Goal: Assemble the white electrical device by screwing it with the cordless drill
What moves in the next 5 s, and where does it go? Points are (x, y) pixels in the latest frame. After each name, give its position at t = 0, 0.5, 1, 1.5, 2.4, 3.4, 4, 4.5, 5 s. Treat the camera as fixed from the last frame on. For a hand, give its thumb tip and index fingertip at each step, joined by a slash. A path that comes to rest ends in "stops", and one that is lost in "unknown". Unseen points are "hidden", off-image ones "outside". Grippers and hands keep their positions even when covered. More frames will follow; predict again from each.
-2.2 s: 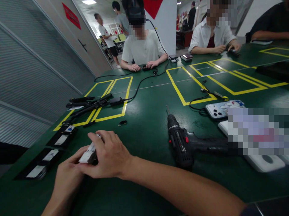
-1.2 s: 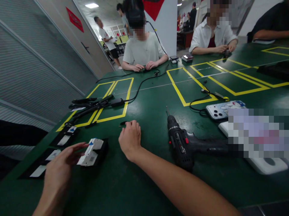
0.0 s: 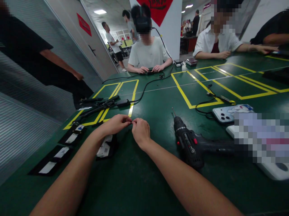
white electrical device on black base: (105, 148) (105, 148) (105, 148) (105, 148) (105, 148) (105, 148) (105, 148) (111, 139) (115, 137)
small black clip: (132, 122) (130, 120) (129, 119) (128, 118) (130, 119) (132, 121) (129, 124) (128, 123) (118, 126)
left hand: (131, 123)/(132, 124) (131, 123)/(132, 124) (131, 121)/(130, 119) (128, 121)/(129, 118) (130, 121)/(130, 118) (129, 123)/(131, 120) (115, 119)/(115, 117) (114, 131)/(112, 129) (115, 132)/(115, 130)
right hand: (134, 122)/(134, 123) (131, 122)/(132, 122) (135, 126)/(135, 124) (133, 125)/(133, 126) (129, 122)/(128, 120) (129, 123)/(129, 116) (132, 124)/(129, 124) (130, 124)/(129, 123) (120, 126)/(120, 124)

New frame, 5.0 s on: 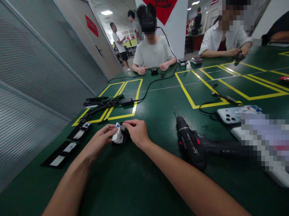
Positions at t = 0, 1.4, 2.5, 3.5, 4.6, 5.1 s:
small black clip: (121, 124) (116, 130) (116, 130) stops
right hand: (123, 124)/(123, 122) (119, 133)/(116, 129) (119, 133)/(118, 130) (122, 130)/(124, 131) stops

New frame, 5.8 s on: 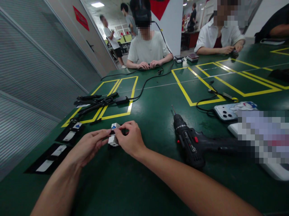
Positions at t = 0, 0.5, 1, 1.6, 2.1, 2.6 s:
white electrical device on black base: (114, 136) (116, 135) (118, 134) (114, 136) (115, 138) (129, 133)
small black clip: (112, 133) (113, 133) (116, 132) (116, 134) (115, 136) (129, 131)
left hand: (112, 132)/(116, 130) (114, 132)/(115, 128) (113, 130)/(117, 128) (114, 131)/(118, 126) (117, 130)/(125, 130) (131, 126)/(138, 128)
right hand: (115, 129)/(119, 130) (117, 131)/(129, 121) (121, 130)/(123, 121) (115, 133)/(118, 122) (147, 201)/(120, 194) (218, 179)/(196, 157)

